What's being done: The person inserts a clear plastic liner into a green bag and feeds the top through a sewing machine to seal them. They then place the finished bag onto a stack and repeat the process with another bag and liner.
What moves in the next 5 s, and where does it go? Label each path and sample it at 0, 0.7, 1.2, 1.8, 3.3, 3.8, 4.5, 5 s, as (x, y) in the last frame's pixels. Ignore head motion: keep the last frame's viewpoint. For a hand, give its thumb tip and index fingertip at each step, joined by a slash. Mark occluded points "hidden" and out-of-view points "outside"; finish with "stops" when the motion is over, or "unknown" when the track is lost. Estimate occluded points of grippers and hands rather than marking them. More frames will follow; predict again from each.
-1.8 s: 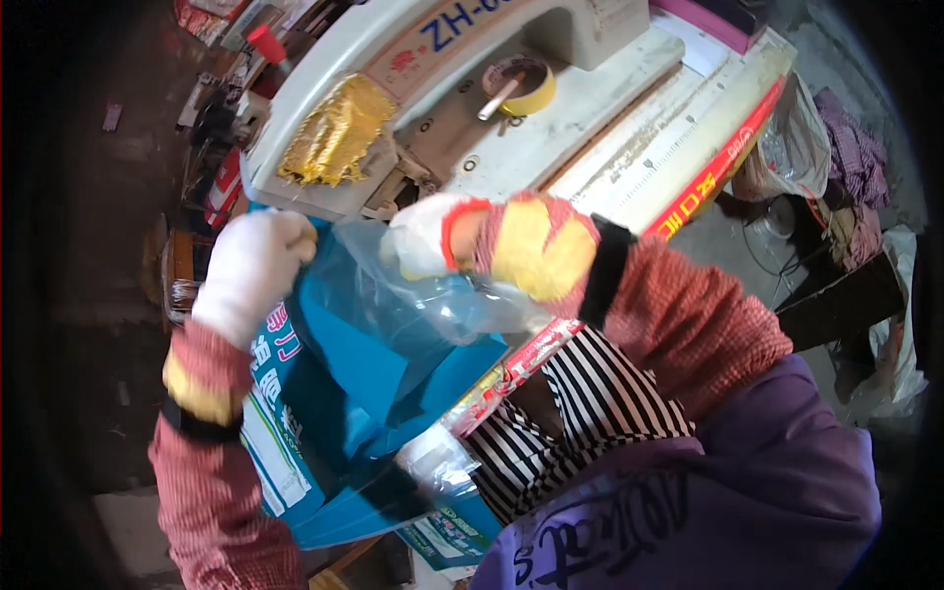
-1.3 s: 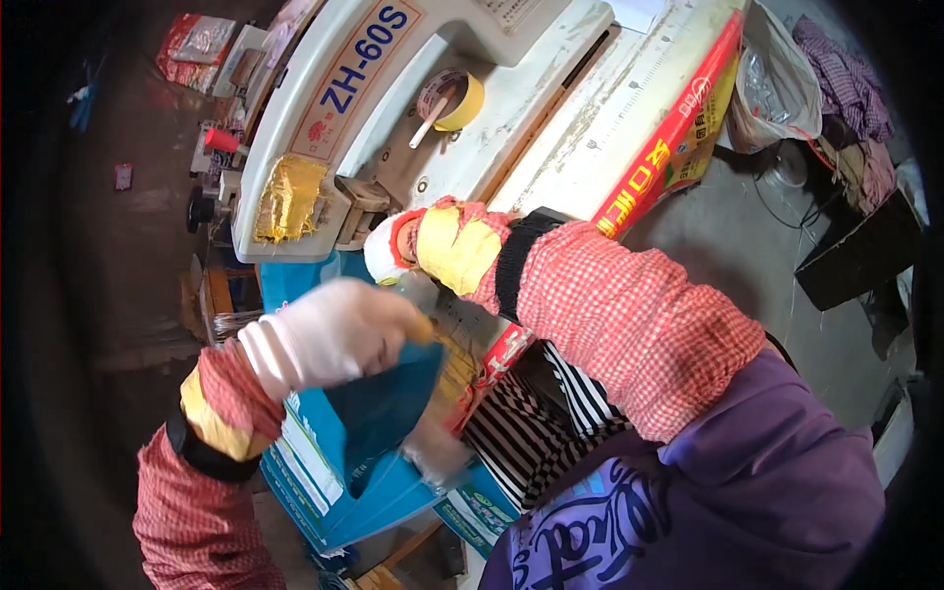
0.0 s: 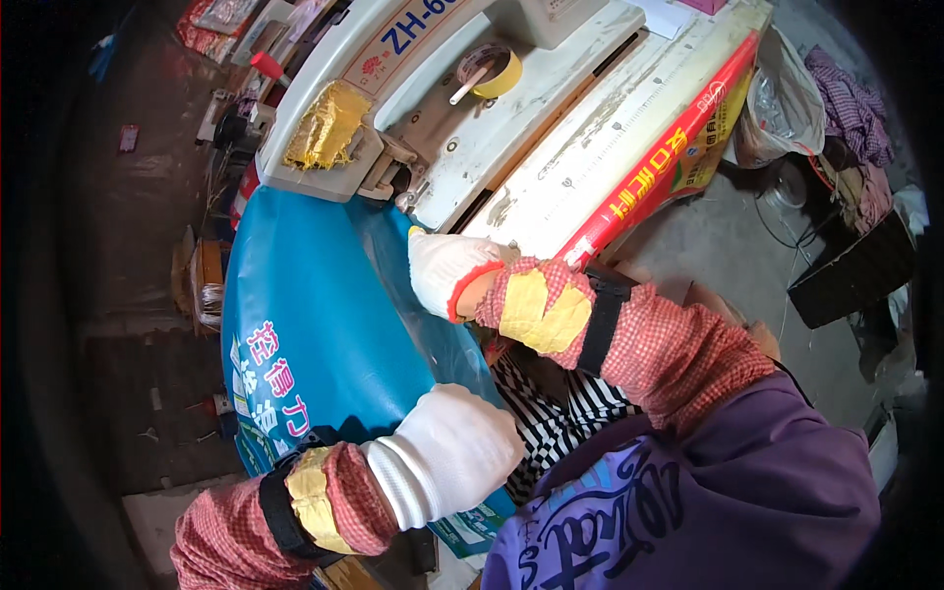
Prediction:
teal fertilizer bag with clear liner: (332, 332) (320, 337) (270, 280) (288, 319) (296, 331) (300, 332) (299, 339) (296, 332)
left hand: (499, 466)/(479, 458) (291, 325)/(267, 305) (424, 380)/(385, 371) (500, 402)/(480, 395) (393, 358)/(375, 351) (379, 341)/(377, 333) (380, 361)/(384, 354) (395, 280)/(399, 279)
right hand: (432, 288)/(433, 252) (432, 288)/(417, 291) (463, 280)/(440, 293) (410, 258)/(411, 247) (477, 349)/(485, 305) (452, 298)/(436, 299) (422, 307)/(413, 293) (451, 314)/(475, 284)

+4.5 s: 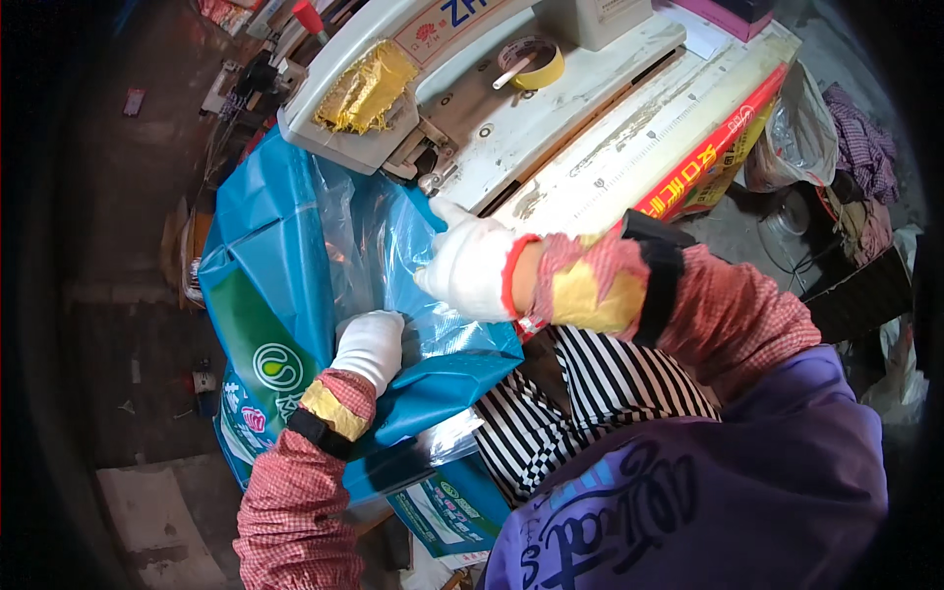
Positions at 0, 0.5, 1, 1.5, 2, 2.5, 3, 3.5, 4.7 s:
teal fertilizer bag with clear liner: (307, 310) (307, 301) (299, 297) (295, 247) (269, 239) (252, 301) (247, 341) (328, 385) (387, 408)
left hand: (389, 342)/(393, 335) (427, 256)/(427, 256) (417, 239)/(406, 219) (474, 323)/(440, 303) (398, 198)/(398, 202) (299, 431)/(290, 410) (277, 434)/(260, 418) (284, 498)/(286, 489) (329, 256)/(330, 269)
right hand: (446, 288)/(437, 273) (475, 300)/(500, 272) (473, 315)/(471, 312) (462, 271)/(477, 268) (449, 254)/(457, 267) (401, 269)/(389, 263) (379, 266)/(366, 232) (458, 510)/(418, 519) (428, 377)/(408, 368)

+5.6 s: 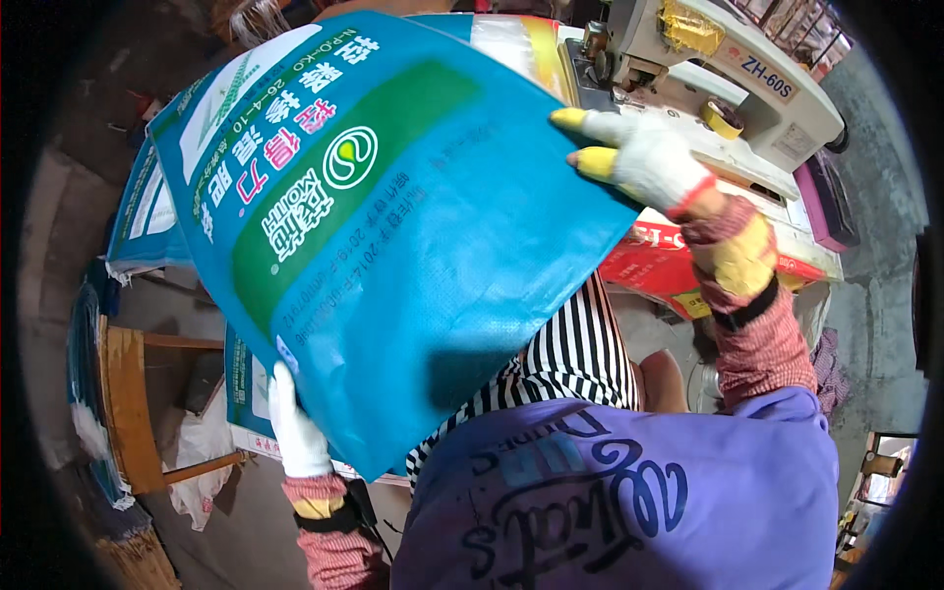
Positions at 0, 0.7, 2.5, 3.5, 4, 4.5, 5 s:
teal fertilizer bag with clear liner: (383, 206) (351, 189) (310, 386) (357, 394) stops
teal fertilizer bag with clear liner: (147, 214) (147, 214) (147, 214) (353, 124) (320, 124) (308, 119) (292, 153)
left hand: (284, 368)/(292, 346) (307, 373)/(292, 351) (358, 450)/(344, 445) (469, 266)/(477, 254) (446, 180)/(429, 177) (307, 132)/(288, 144) (153, 275)/(150, 256)
right hand: (590, 150)/(569, 119) (554, 182)/(559, 137) (415, 318)/(409, 310) (506, 198)/(499, 215) (435, 166)/(435, 178) (384, 234)/(367, 195) (436, 43)/(436, 57)

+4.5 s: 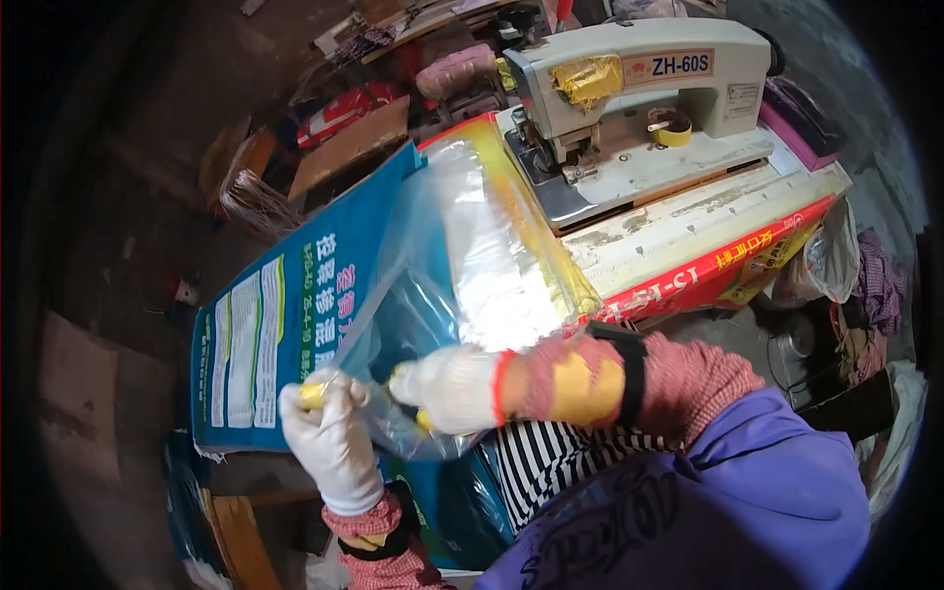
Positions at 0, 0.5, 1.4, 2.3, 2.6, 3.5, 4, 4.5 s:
teal fertilizer bag with clear liner: (332, 317) (332, 344) (361, 366) (362, 338) (404, 356) (390, 373) (491, 357) (497, 345)
left hand: (336, 377)/(328, 388) (279, 496)/(270, 484) (440, 212)/(442, 201) (406, 38)/(401, 35) (400, 47)/(396, 50) (377, 72)/(371, 74) (494, 166)/(499, 160) (498, 165)/(505, 158)
right hand: (426, 409)/(402, 381) (398, 217)/(405, 222) (375, 338)/(372, 291) (533, 449)/(496, 418) (542, 334)/(539, 311) (522, 334)/(514, 305) (636, 362)/(629, 352) (657, 346)/(652, 334)

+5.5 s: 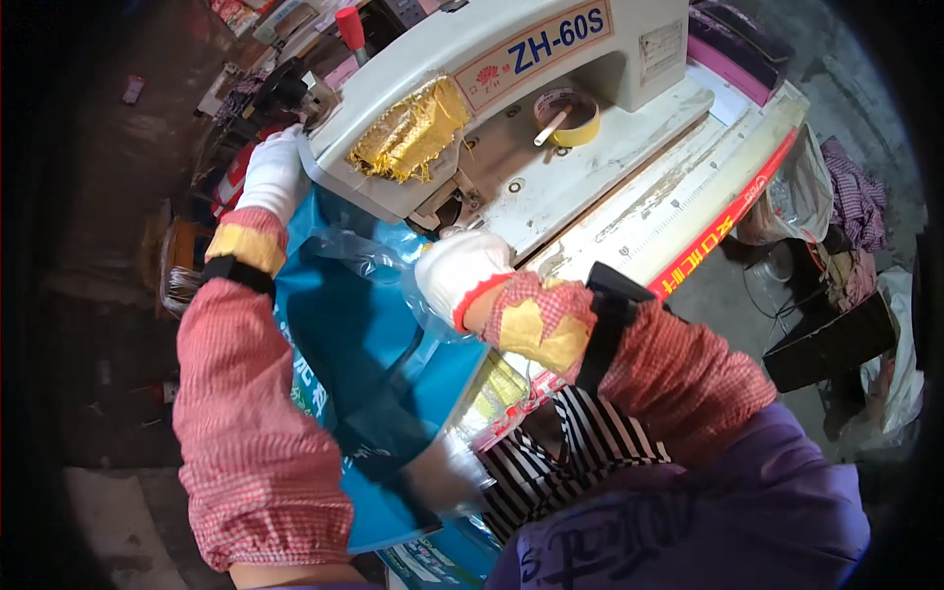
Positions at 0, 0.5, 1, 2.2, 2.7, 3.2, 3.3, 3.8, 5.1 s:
teal fertilizer bag with clear liner: (369, 354) (348, 311) (374, 337) (390, 259) (374, 306) (347, 317) (360, 328) (364, 347) (322, 316)
left hand: (319, 151)/(323, 127) (537, 383)/(525, 351) (406, 358)/(424, 373) (469, 420)/(507, 352) (489, 399)/(478, 387) (449, 551)/(365, 544) (459, 547)/(407, 547) (550, 502)/(529, 488) (508, 465)/(488, 462)
right hand: (451, 275)/(462, 268) (446, 269)/(443, 261) (429, 275)/(429, 268) (399, 255)/(412, 242) (424, 254)/(433, 239) (427, 263)/(427, 258) (425, 249)/(418, 249) (470, 350)/(461, 333) (444, 288)/(428, 294)

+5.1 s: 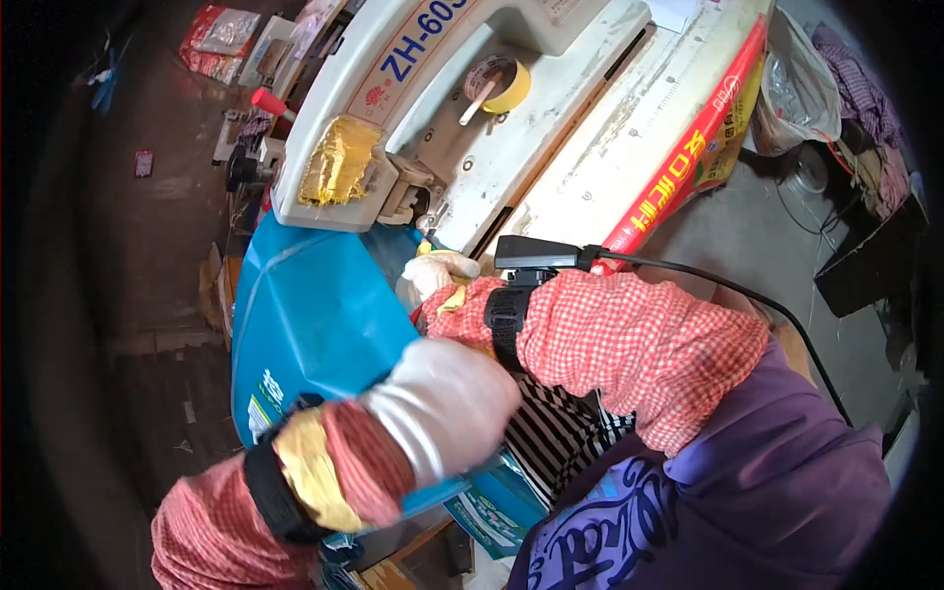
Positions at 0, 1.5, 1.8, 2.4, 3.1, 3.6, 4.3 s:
teal fertilizer bag with clear liner: (325, 332) (353, 327) (342, 342) (271, 326) (265, 389) (228, 422) (416, 455)
left hand: (476, 431)/(461, 430) (338, 337)/(344, 313) (497, 481)/(487, 479) (383, 272)/(383, 274) (336, 461)/(289, 449) (231, 492)/(213, 481) (393, 568)/(390, 559)
right hand: (437, 279)/(427, 286) (481, 243)/(454, 261) (435, 293)/(438, 281) (427, 301)/(414, 269) (376, 337)/(362, 331) (407, 294)/(389, 276) (423, 542)/(405, 543)

